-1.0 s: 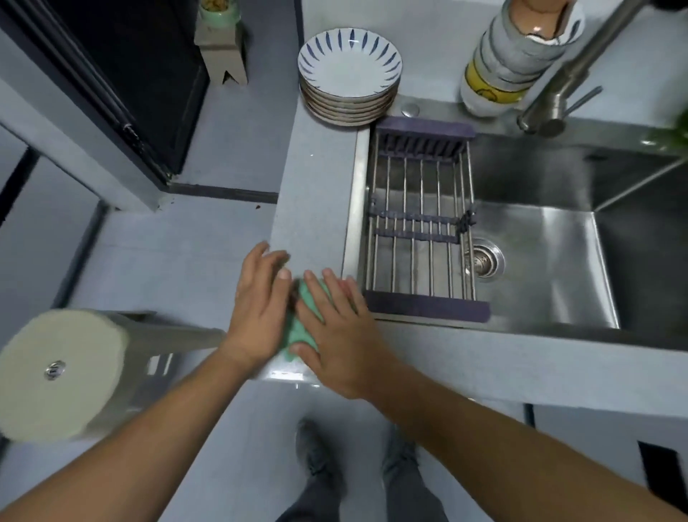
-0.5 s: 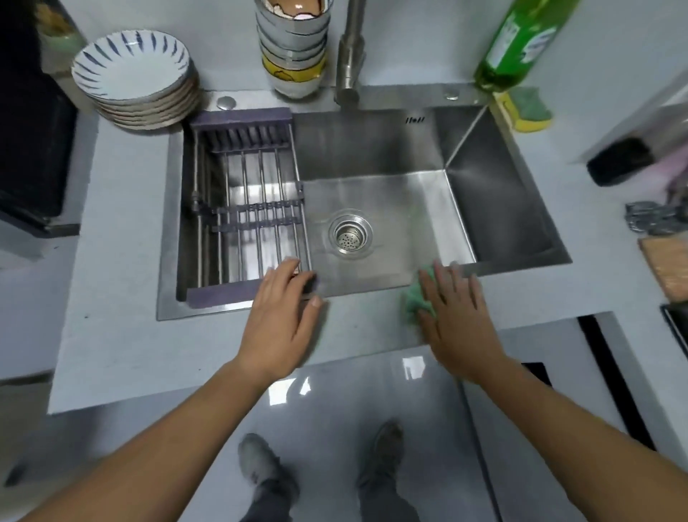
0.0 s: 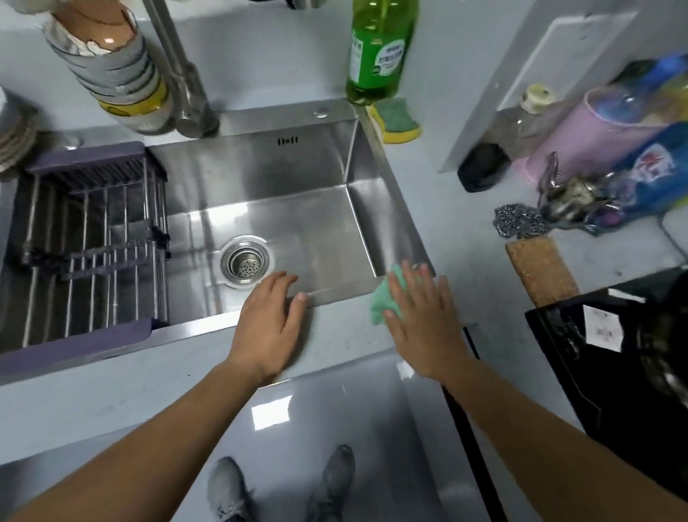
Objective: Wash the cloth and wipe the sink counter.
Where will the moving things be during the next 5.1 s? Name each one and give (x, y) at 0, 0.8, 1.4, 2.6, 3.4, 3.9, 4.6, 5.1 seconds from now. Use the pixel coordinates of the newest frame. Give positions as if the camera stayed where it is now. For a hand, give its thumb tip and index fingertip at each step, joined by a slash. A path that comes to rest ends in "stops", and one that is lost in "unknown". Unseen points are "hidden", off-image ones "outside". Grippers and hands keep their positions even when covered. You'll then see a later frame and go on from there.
green cleaning cloth: (387, 297) (400, 207) (257, 128) (228, 99) (291, 100) (279, 122) (216, 141) (275, 125)
left hand: (301, 293)/(295, 282) (283, 233)/(289, 232) (240, 95)/(279, 98) (235, 101)/(228, 108) (260, 102)/(246, 101) (252, 85)/(282, 96) (126, 128)/(178, 134) (134, 171)/(186, 192)
right hand: (390, 310)/(395, 278) (403, 208)/(400, 201) (250, 113)/(242, 102) (237, 102)/(218, 95) (299, 111)/(287, 101) (278, 107)/(266, 106) (192, 126)/(186, 118) (239, 115)/(249, 144)

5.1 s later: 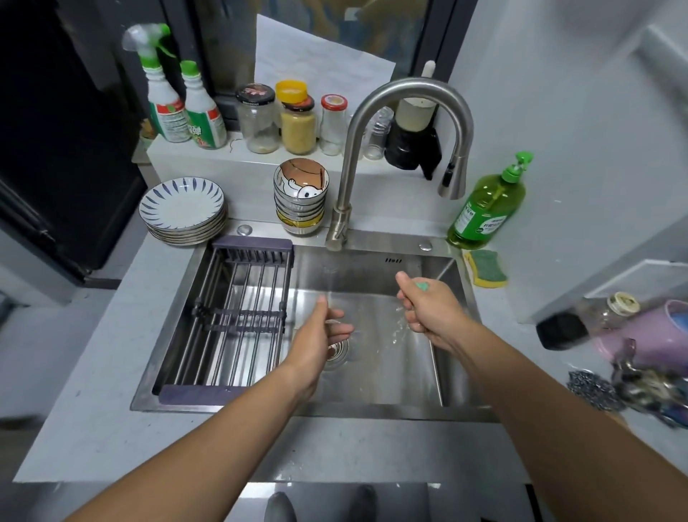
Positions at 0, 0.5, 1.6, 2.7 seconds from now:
green cleaning cloth: (423, 288) hidden (448, 333) (519, 358)
left hand: (322, 297)/(347, 315) (352, 293)/(373, 313) (431, 318)/(446, 310) (500, 360)/(507, 356)
right hand: (398, 274)/(400, 295) (418, 279)/(421, 302) (460, 319)/(462, 316) (520, 369)/(518, 363)

